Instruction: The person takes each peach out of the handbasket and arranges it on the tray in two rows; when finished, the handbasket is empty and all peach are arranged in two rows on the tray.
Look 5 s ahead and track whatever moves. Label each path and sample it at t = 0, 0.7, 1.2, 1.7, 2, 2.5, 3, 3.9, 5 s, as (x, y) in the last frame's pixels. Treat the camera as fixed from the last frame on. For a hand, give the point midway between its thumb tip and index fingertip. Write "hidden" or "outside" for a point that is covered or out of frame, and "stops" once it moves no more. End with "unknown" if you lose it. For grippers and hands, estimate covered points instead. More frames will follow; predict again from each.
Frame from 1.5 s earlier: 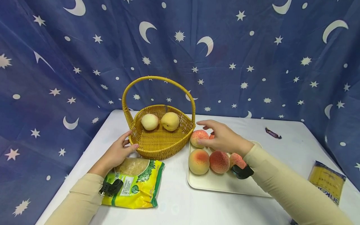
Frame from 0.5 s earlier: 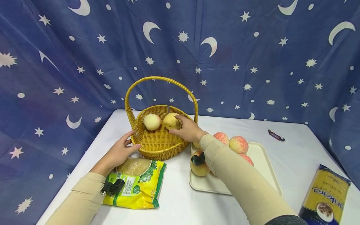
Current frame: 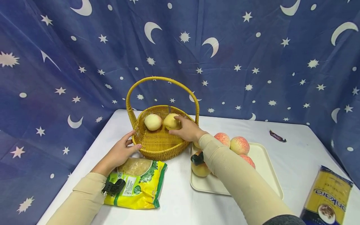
yellow peach with red blush: (173, 122) (164, 134) (164, 134) (165, 137) (165, 138) (165, 138) (167, 133) (195, 132) (256, 133)
right hand: (171, 124) (170, 127) (165, 131) (165, 132) (165, 133) (164, 135) (167, 131) (196, 130) (257, 131)

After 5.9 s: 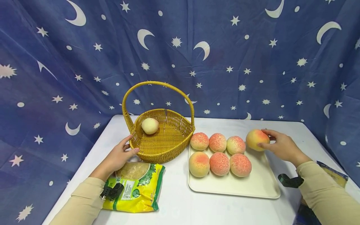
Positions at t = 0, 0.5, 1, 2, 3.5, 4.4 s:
yellow peach with red blush: (257, 140) (255, 143) (255, 146) (255, 147) hidden (254, 147)
right hand: (258, 137) (255, 140) (255, 143) (255, 144) (233, 134) (191, 136)

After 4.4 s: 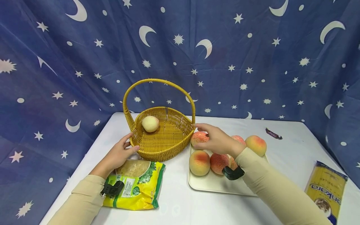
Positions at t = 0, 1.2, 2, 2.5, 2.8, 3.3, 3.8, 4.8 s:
pale peach with pink speckles: (150, 124) (150, 124) (151, 125) (152, 127) (153, 129) (151, 134) (152, 136) (172, 132)
right hand: (192, 135) (154, 126) (150, 124) (151, 128) (151, 127) (149, 133) (149, 134) (168, 128)

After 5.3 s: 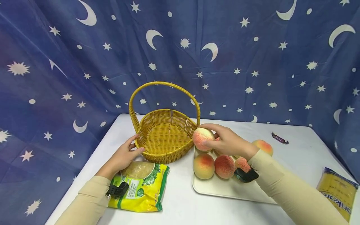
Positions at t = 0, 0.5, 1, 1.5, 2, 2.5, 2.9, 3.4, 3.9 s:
pale peach with pink speckles: (204, 139) (232, 145) (253, 153) (265, 159) (267, 165) (268, 166) (267, 169) (268, 170) (270, 170)
right hand: (200, 135) (230, 140) (252, 145) (266, 151) (268, 157) (265, 163) (265, 165) (265, 166) (268, 167)

